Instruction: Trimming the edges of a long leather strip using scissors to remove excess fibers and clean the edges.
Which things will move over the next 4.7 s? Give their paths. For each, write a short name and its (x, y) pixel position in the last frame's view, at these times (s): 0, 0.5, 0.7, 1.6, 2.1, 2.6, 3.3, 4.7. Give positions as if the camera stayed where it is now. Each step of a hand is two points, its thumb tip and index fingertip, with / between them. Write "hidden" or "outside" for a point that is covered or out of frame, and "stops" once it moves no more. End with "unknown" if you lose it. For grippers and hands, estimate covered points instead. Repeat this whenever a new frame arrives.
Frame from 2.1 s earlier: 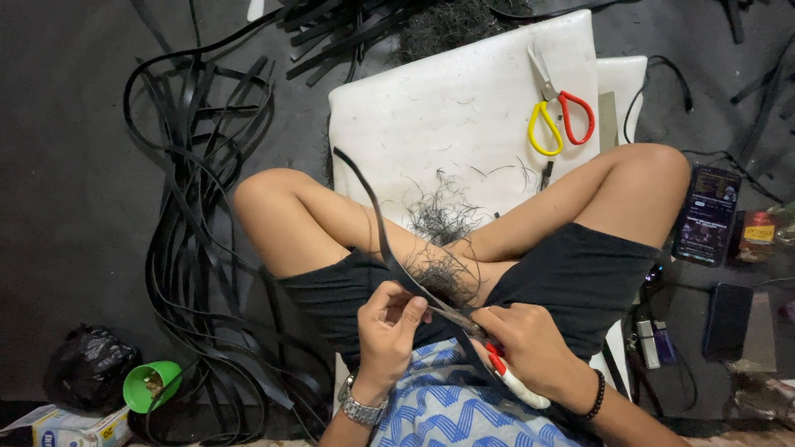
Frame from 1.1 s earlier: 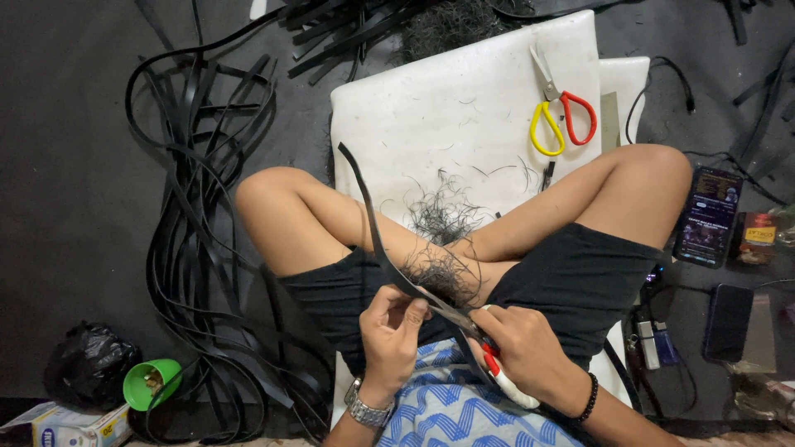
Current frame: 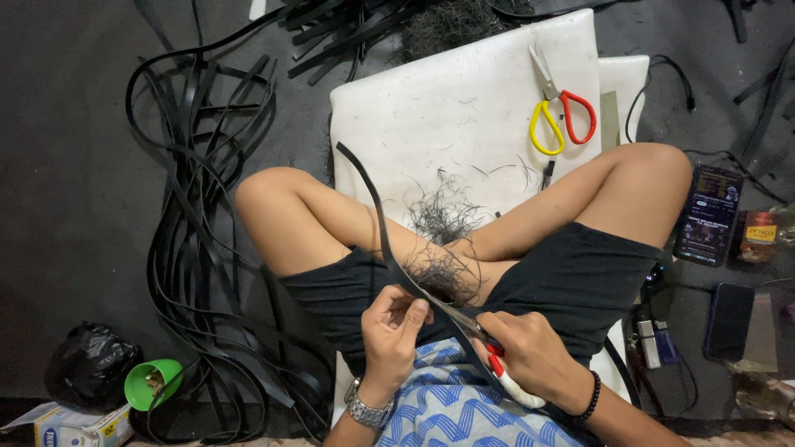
long black leather strip: (397, 272) (408, 275) (409, 274) (421, 272) (405, 276) stops
left hand: (425, 304)/(423, 304) (438, 312)/(437, 314) (439, 311)/(436, 316) (433, 305)/(437, 297) (426, 299)/(423, 296) (435, 302)/(430, 302) (430, 300)/(428, 292) (428, 302)/(428, 291)

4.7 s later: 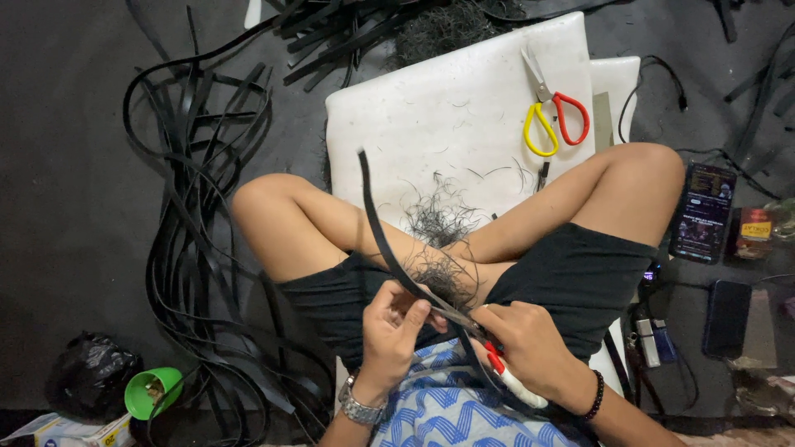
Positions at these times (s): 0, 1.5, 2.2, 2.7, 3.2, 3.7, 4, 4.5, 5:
long black leather strip: (402, 276) (408, 272) (403, 272) (416, 281) (425, 280) (398, 276) (407, 279) (415, 282) (427, 285)
scissors with red and white handles: (488, 346) (501, 347) (496, 344) (494, 343) (503, 342) (510, 338) (495, 341) (496, 339) (510, 343)
left hand: (425, 303)/(424, 293) (407, 282)/(410, 272) (426, 298)/(428, 288) (439, 309)/(442, 298) (436, 305)/(438, 295) (413, 289)/(409, 283) (433, 301)/(432, 294) (445, 311)/(446, 301) (447, 314)/(447, 306)
right hand: (469, 342)/(478, 331) (472, 337)/(481, 344) (477, 337)/(489, 331) (480, 339)/(489, 334) (477, 334)/(476, 332) (487, 335)/(497, 323) (479, 337)/(488, 327) (480, 337)/(488, 325) (477, 336)/(480, 336)

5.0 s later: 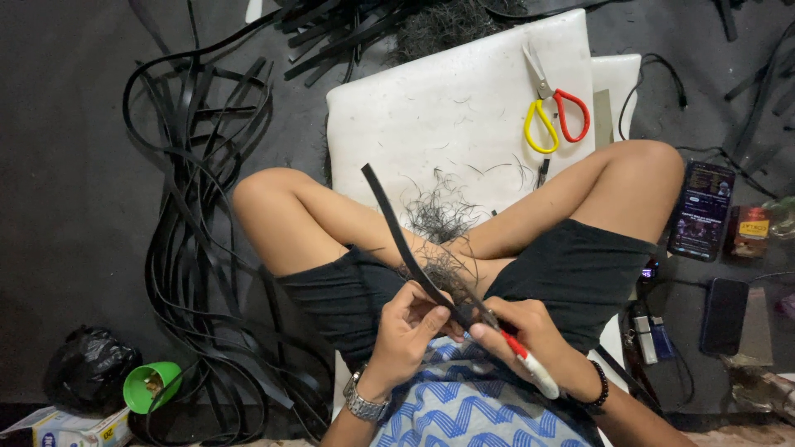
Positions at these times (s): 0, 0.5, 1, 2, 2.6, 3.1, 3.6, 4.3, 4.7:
long black leather strip: (425, 282) (409, 284) (421, 287) (426, 297) (447, 313) (448, 314) (463, 324) (450, 310) (460, 321)
scissors with red and white handles: (508, 339) (501, 333) (488, 335) (494, 343) (489, 335) (487, 336) (487, 327) (496, 338) (500, 327)
left hand: (445, 311)/(445, 303) (395, 285)/(393, 277) (420, 294)/(422, 289) (400, 285)/(401, 275) (419, 291)/(417, 289) (418, 292)/(419, 290) (433, 300)/(432, 292) (417, 290)/(418, 281) (410, 285)/(416, 275)
right hand: (475, 332)/(478, 332) (478, 333)/(495, 326) (468, 331)/(483, 328) (465, 341)/(470, 346) (467, 331)/(475, 316) (465, 331)/(474, 321) (471, 327)/(478, 312) (466, 336)/(467, 334) (480, 329)/(478, 301)

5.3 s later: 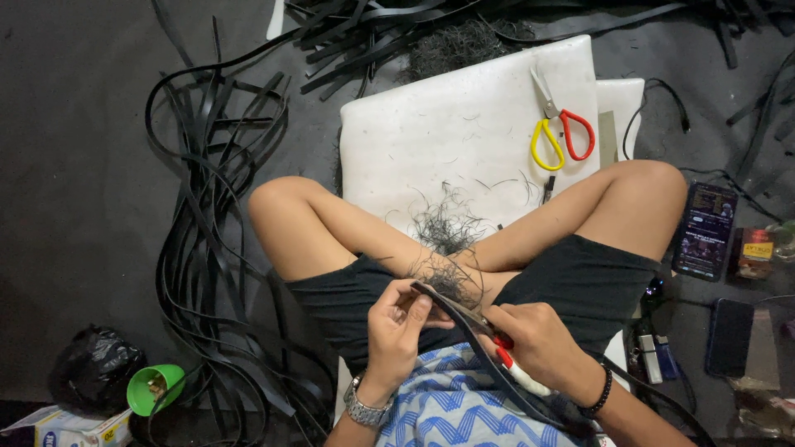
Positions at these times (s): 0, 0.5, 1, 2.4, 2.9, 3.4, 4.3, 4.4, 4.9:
long black leather strip: (472, 338) (477, 358) (480, 366) hidden (534, 4) (390, 148) (408, 131) (403, 134) (398, 163)
scissors with red and white handles: (499, 341) (504, 342) (507, 337) (596, 271) (596, 271) (596, 271) (551, 325) (533, 341) (494, 342)
left hand: (429, 300)/(432, 290) (443, 309)/(448, 301) (450, 315)/(455, 308) (318, 280)/(334, 266) (374, 282)/(374, 279) (421, 260)/(420, 256) (440, 291)/(437, 276) (439, 292)/(434, 277) (448, 300)/(437, 262)
right hand: (478, 339)/(492, 329) (486, 340)/(498, 335) (487, 335)/(506, 331) (788, 181)/(776, 176) outside (576, 230)/(595, 240) (547, 339)/(539, 300) (526, 357)/(515, 315) (467, 358)/(476, 312)

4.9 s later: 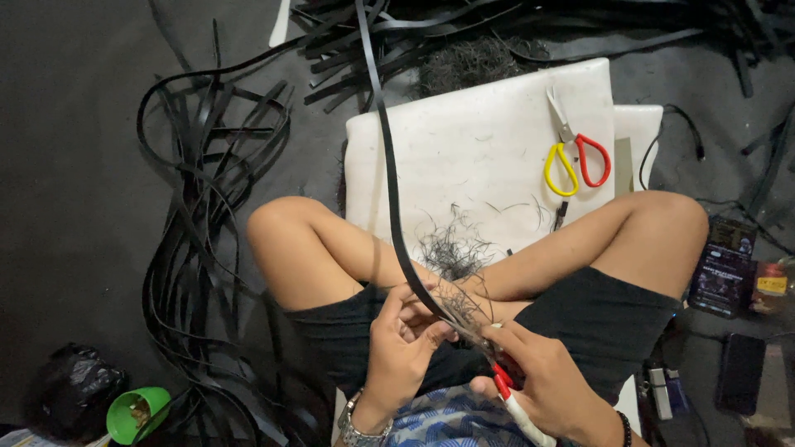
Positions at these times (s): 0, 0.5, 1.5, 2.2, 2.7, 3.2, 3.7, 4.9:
long black leather strip: (393, 186) (386, 182) (389, 186) (380, 177) (384, 192) (396, 204) (398, 208) (391, 225)
scissors with red and white handles: (497, 370) (495, 359) (496, 366) (507, 371) (499, 372) (497, 371) (516, 368) (496, 376)
left hand: (448, 326)/(436, 286) (444, 322)/(433, 281) (453, 337)/(442, 300) (415, 299)/(409, 278) (440, 322)/(430, 305) (448, 334)/(440, 314) (447, 337)/(438, 319) (435, 326)/(432, 317)
right hand: (470, 386)/(477, 336) (472, 370)/(478, 333) (471, 377)/(475, 348) (481, 369)/(480, 363) (481, 378)/(482, 368) (489, 378)/(478, 352) (483, 359)/(481, 359) (474, 375)/(480, 369)

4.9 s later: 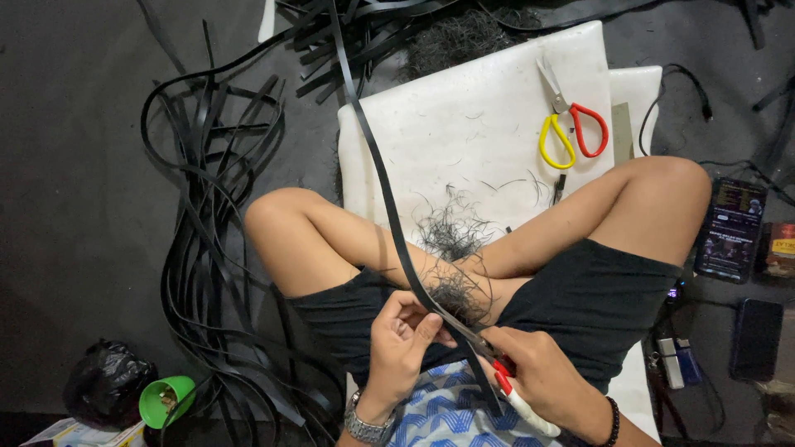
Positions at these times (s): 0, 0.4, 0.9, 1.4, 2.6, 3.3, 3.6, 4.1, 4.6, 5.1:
long black leather strip: (393, 215) (389, 217) (395, 216) (374, 222) (388, 228) (391, 226) (376, 230) (387, 227) stops
scissors with red and white handles: (498, 368) (497, 368) (508, 358) (519, 356) (494, 362) (520, 362) (532, 368) (495, 358) stops
left hand: (437, 317)/(434, 307) (437, 321)/(433, 311) (441, 325)/(438, 314) (403, 300)/(405, 289) (437, 321)/(434, 315) (425, 303)/(428, 296) (418, 306)/(415, 303) (429, 313)/(423, 313) (425, 316)/(425, 299) (428, 315)/(427, 306)
right hand: (477, 366)/(483, 360) (479, 363)/(478, 353) (483, 349)/(486, 351) (483, 349)/(487, 366) (472, 356)/(483, 348) (495, 364)/(496, 359) (503, 366)/(515, 362) (474, 352)/(493, 350) (478, 355)/(487, 349) (470, 355)/(481, 345)

